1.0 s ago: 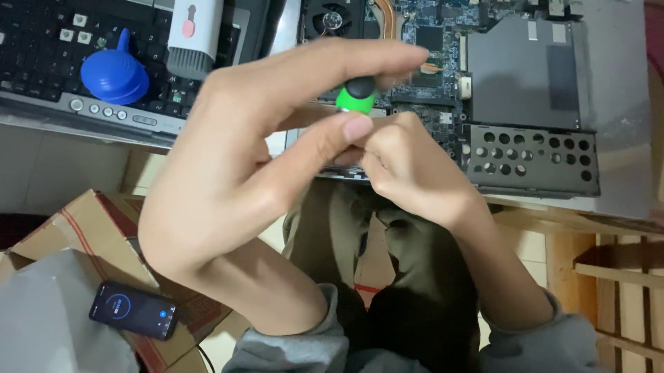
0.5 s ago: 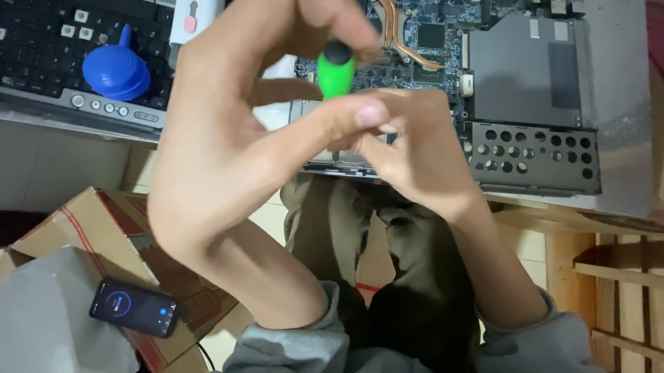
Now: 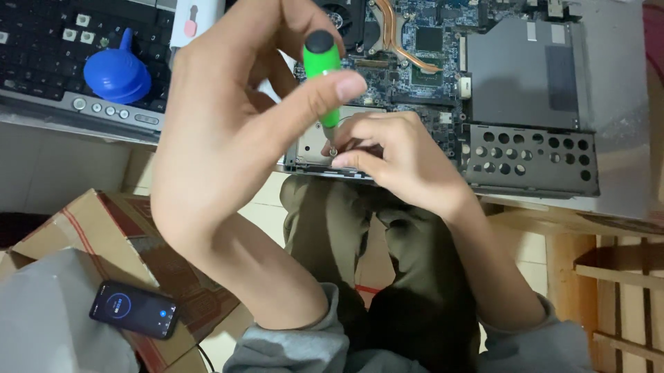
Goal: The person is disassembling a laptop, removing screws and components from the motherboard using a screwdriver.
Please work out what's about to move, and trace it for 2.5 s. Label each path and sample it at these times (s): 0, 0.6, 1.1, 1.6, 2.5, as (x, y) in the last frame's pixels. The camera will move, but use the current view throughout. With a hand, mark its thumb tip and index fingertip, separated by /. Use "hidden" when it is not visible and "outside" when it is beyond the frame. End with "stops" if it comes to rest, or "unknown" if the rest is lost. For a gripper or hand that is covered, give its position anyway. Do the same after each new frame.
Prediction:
green-handled screwdriver: (326, 89) (324, 87) (310, 58) (408, 4) outside
small silver screw: (333, 152) (342, 148) (348, 126) (463, 71) hidden
left hand: (364, 84)/(328, 48) (355, 67)/(310, 32) (338, 28)/outside outside (262, 22)/(254, 11)
right hand: (337, 161)/(336, 150) (344, 143)/(338, 144) (353, 130)/(344, 127) (482, 76)/(460, 74) outside

